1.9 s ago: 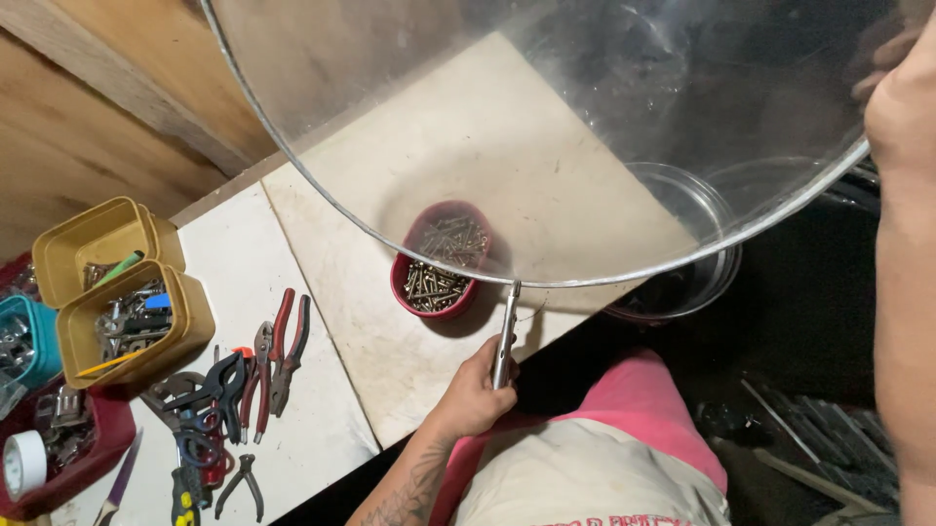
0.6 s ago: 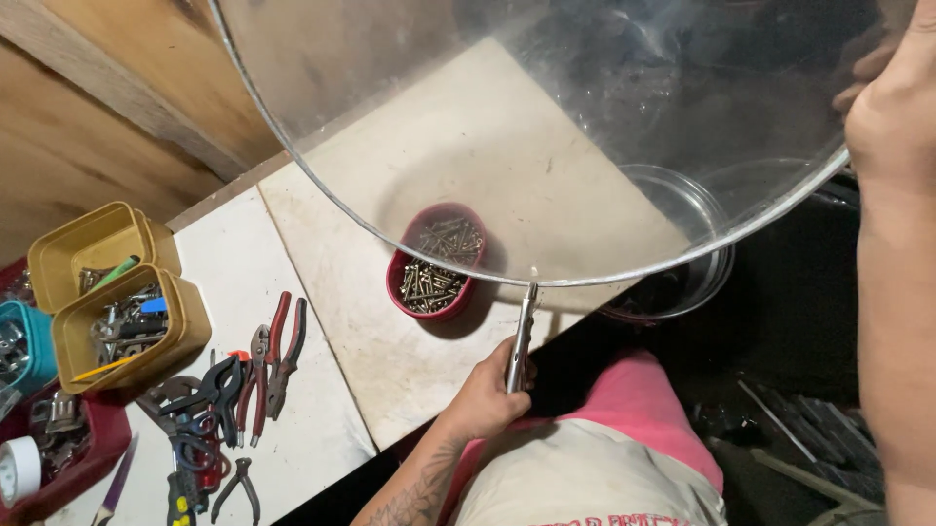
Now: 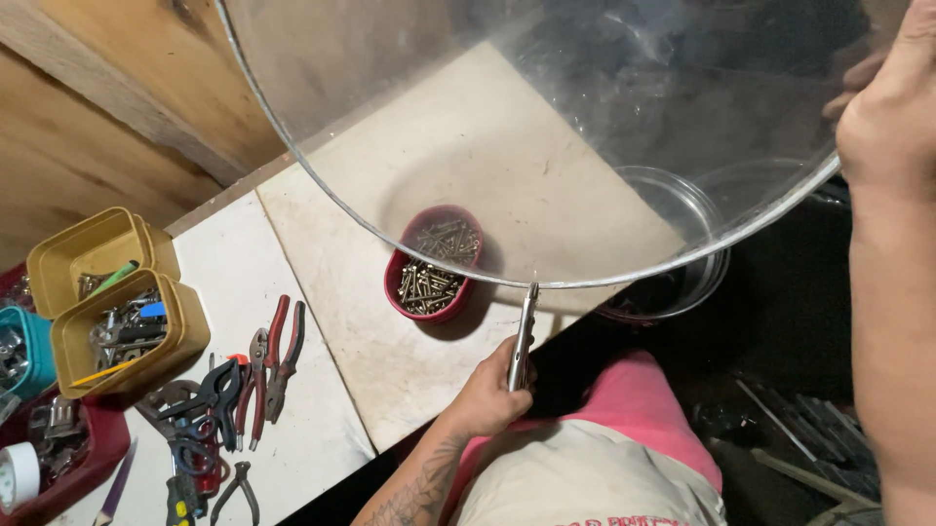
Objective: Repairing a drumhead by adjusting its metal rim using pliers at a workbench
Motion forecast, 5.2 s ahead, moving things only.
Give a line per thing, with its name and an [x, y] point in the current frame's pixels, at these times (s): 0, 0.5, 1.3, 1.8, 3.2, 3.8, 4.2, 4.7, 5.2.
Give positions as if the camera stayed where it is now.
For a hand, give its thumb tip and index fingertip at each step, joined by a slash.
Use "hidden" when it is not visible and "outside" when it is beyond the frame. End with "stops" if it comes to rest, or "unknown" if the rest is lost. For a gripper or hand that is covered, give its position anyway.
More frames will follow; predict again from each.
large clear drumhead with metal rim: [551, 96] [547, 96] [503, 102] [508, 102] [511, 100] stops
silver locking pliers: [524, 338] [527, 338] [474, 336] [482, 333] [499, 335] [510, 336] [517, 335] [526, 336] [529, 334]
left hand: [520, 395]/[534, 344] [524, 396]/[539, 344] [473, 397]/[485, 341] [482, 389]/[494, 336] [499, 393]/[513, 351] [508, 395]/[521, 345] [515, 393]/[529, 344] [523, 396]/[539, 348] [528, 393]/[542, 349]
right hand: [933, 7]/[857, 86] [935, 11]/[853, 89] [873, 19]/[807, 80] [862, 32]/[829, 43] [892, 22]/[803, 95] [889, 23]/[836, 28] [893, 26]/[831, 32] [900, 23]/[842, 34] [900, 31]/[838, 46]

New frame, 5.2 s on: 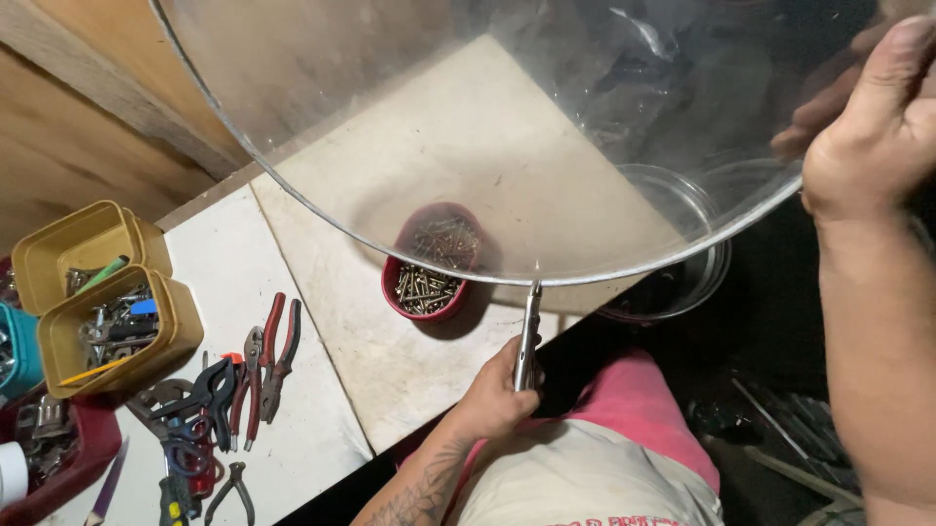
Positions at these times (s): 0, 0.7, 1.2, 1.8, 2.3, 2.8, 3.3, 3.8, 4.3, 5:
silver locking pliers: [528, 336] [475, 334] [491, 336] [503, 336] [514, 339] [532, 342] [529, 338] [471, 326] [488, 332] [509, 335]
left hand: [527, 396]/[542, 351] [476, 394]/[486, 339] [491, 395]/[501, 338] [502, 393]/[514, 344] [512, 397]/[526, 347] [528, 402]/[538, 341] [530, 395]/[539, 344] [473, 381]/[474, 322] [489, 387]/[498, 332] [508, 392]/[520, 336]
right hand: [924, 33]/[854, 47] [913, 13]/[851, 36] [917, 19]/[827, 82] [932, 10]/[825, 81] outside/[869, 35] outside/[871, 40] outside/[877, 46] [935, 34]/[832, 82] [926, 37]/[828, 85] outside/[865, 46]

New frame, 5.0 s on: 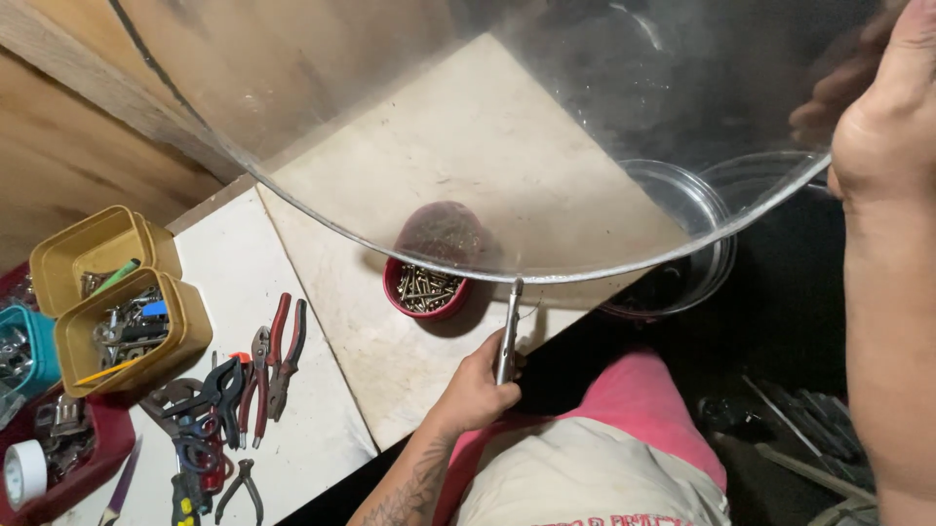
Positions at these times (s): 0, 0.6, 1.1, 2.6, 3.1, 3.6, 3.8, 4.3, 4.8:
silver locking pliers: [509, 332] [524, 332] [531, 331] [506, 332] [524, 334] [533, 335] [523, 335] [475, 327] [481, 327]
left hand: [508, 388]/[520, 333] [520, 387]/[537, 342] [530, 387]/[546, 340] [507, 384]/[519, 343] [520, 388]/[533, 360] [531, 391]/[544, 350] [524, 390]/[538, 351] [476, 382]/[484, 331] [481, 381]/[492, 327]
right hand: outside/[859, 38] outside/[854, 54] outside/[867, 45] outside/[826, 76] outside/[870, 37] outside/[871, 43] outside/[861, 58] [904, 16]/[851, 31] [918, 18]/[850, 36]

